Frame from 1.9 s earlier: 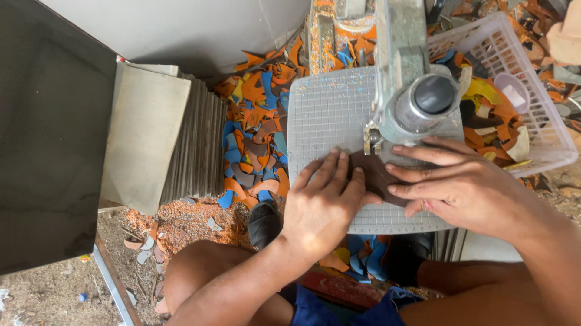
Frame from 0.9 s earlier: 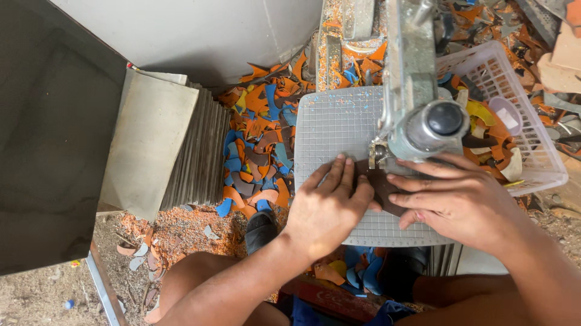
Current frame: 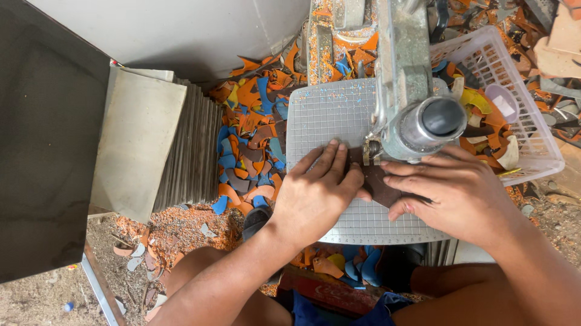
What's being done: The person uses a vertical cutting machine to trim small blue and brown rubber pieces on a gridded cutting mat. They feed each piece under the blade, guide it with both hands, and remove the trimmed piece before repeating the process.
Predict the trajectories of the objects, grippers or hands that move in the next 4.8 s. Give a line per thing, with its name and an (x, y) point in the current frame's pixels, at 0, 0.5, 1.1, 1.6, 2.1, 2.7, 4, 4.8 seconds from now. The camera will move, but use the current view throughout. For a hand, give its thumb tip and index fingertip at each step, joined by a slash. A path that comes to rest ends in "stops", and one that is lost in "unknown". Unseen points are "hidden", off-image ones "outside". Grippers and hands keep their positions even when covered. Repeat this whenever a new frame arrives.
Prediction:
curved brown rubber piece: (375, 178) (372, 177) (370, 173) (366, 169) (364, 161) (364, 153) (359, 143) (361, 141)
left hand: (368, 196)/(349, 171) (363, 191)/(346, 169) (361, 184)/(346, 159) (356, 182)/(344, 154) (355, 174)/(345, 146) (354, 169)/(347, 137) (349, 155)/(345, 114) (360, 180)/(351, 156)
right hand: (394, 217)/(391, 183) (397, 208)/(393, 178) (388, 206)/(390, 175) (378, 203)/(385, 170) (373, 200)/(382, 170) (366, 197)/(392, 172) (354, 189)/(390, 166) (388, 180)/(394, 160)

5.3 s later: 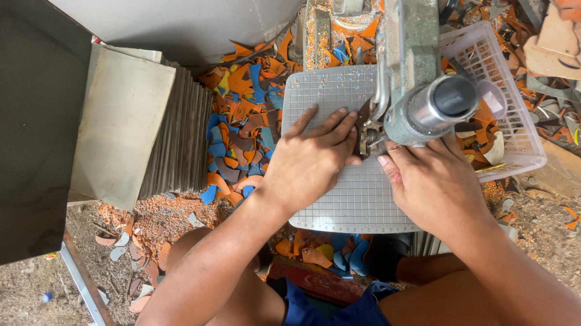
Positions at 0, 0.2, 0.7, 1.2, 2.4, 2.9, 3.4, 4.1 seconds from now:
curved brown rubber piece: (362, 123) (363, 121) (364, 117) (364, 105) (233, 144) stops
curved blue rubber piece: hidden hidden hidden hidden hidden hidden (376, 274) (371, 216)
left hand: (356, 163)/(350, 134) (355, 160)/(352, 133) (355, 152)/(358, 123) (340, 123)/(362, 101) (298, 226)/(302, 217) (332, 224)/(329, 214) (339, 273)/(350, 265) (331, 214)/(350, 199)
right hand: (385, 163)/(389, 143) (385, 162)/(390, 144) (384, 157)/(392, 146) (385, 148)/(394, 143) (491, 128)/(507, 112) (500, 142)/(529, 116) (495, 144)/(516, 125) (439, 167)/(450, 147)

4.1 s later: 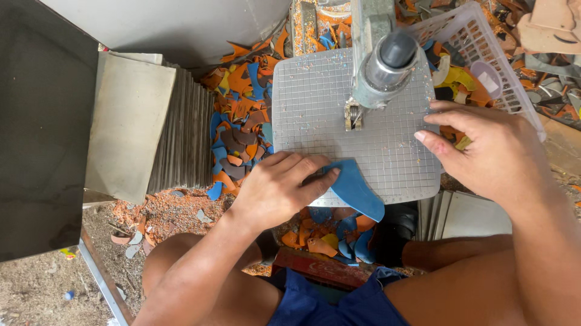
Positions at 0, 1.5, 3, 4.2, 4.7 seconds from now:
curved blue rubber piece: (354, 188) (357, 158) (362, 149) (356, 148) (353, 144)
left hand: (316, 189)/(333, 173) (354, 182)/(341, 147) (352, 167)/(343, 134) (343, 159)/(340, 123) (337, 155)/(337, 117)
right hand: (422, 138)/(433, 117) (394, 184)/(372, 169) (386, 181)/(392, 143) (376, 183)/(385, 146) (369, 179)/(381, 145)

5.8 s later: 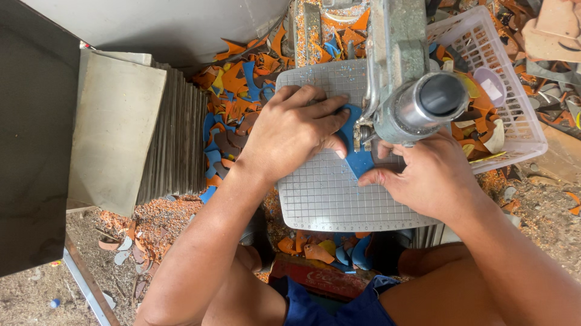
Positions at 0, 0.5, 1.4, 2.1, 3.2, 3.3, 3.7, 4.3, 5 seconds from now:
curved blue rubber piece: (353, 143) (353, 137) (348, 130) (354, 122) (357, 115) (357, 109) (328, 105) (239, 121) (234, 182)
left hand: (342, 153)/(342, 116) (341, 147)/(347, 109) (361, 179)/(338, 146) (354, 162)/(345, 133) (350, 155)/(349, 117) (351, 149)/(354, 108) (339, 138)/(326, 107) (219, 128)/(212, 103) (334, 222)/(325, 211)
right hand: (361, 182)/(389, 157) (356, 180)/(388, 158) (371, 177)/(379, 134) (376, 164)/(384, 143) (378, 157)/(385, 143) (381, 156)/(387, 142) (400, 152)/(404, 133) (499, 92)/(517, 80) (556, 127)/(549, 130)

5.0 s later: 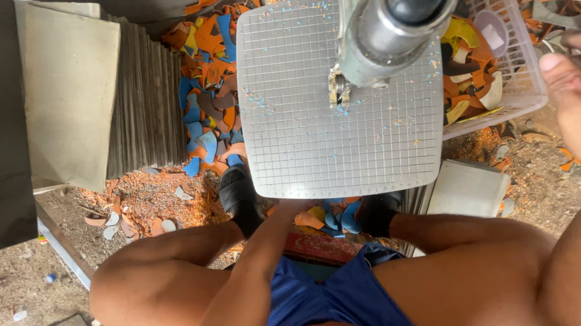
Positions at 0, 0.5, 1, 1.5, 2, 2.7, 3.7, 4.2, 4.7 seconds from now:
wide blue rubber piece: hidden hidden (334, 163) (328, 145) (352, 136) (352, 133) (343, 129) (339, 124) (332, 118)
left hand: (319, 188)/(311, 178) (325, 203)/(330, 175) (332, 168)/(331, 133) (347, 193)/(310, 126) (371, 174)/(327, 116) (374, 173)/(327, 115) (360, 170)/(316, 124) (346, 169)/(313, 112) (330, 164)/(310, 102)
right hand: (558, 65)/(549, 71) (539, 72)/(543, 61) (412, 146)/(416, 113) (367, 188)/(348, 157) (386, 166)/(368, 145) (393, 157)/(372, 141) (383, 154)/(370, 142) (366, 155)/(374, 129) (345, 160)/(355, 101)

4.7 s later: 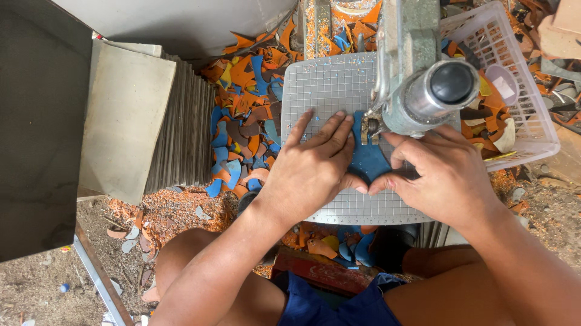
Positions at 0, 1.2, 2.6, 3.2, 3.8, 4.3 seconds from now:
wide blue rubber piece: (366, 152) (358, 139) (358, 131) (358, 124) (359, 117) (360, 112)
left hand: (362, 191)/(348, 138) (344, 178)/(348, 123) (361, 163)/(341, 132) (360, 154)/(344, 123) (359, 148)/(346, 114) (360, 143)/(347, 107)
right hand: (375, 189)/(387, 140) (354, 179)/(382, 145) (366, 185)/(388, 131) (362, 181)/(390, 131) (360, 177)/(392, 130) (359, 173)/(391, 126)

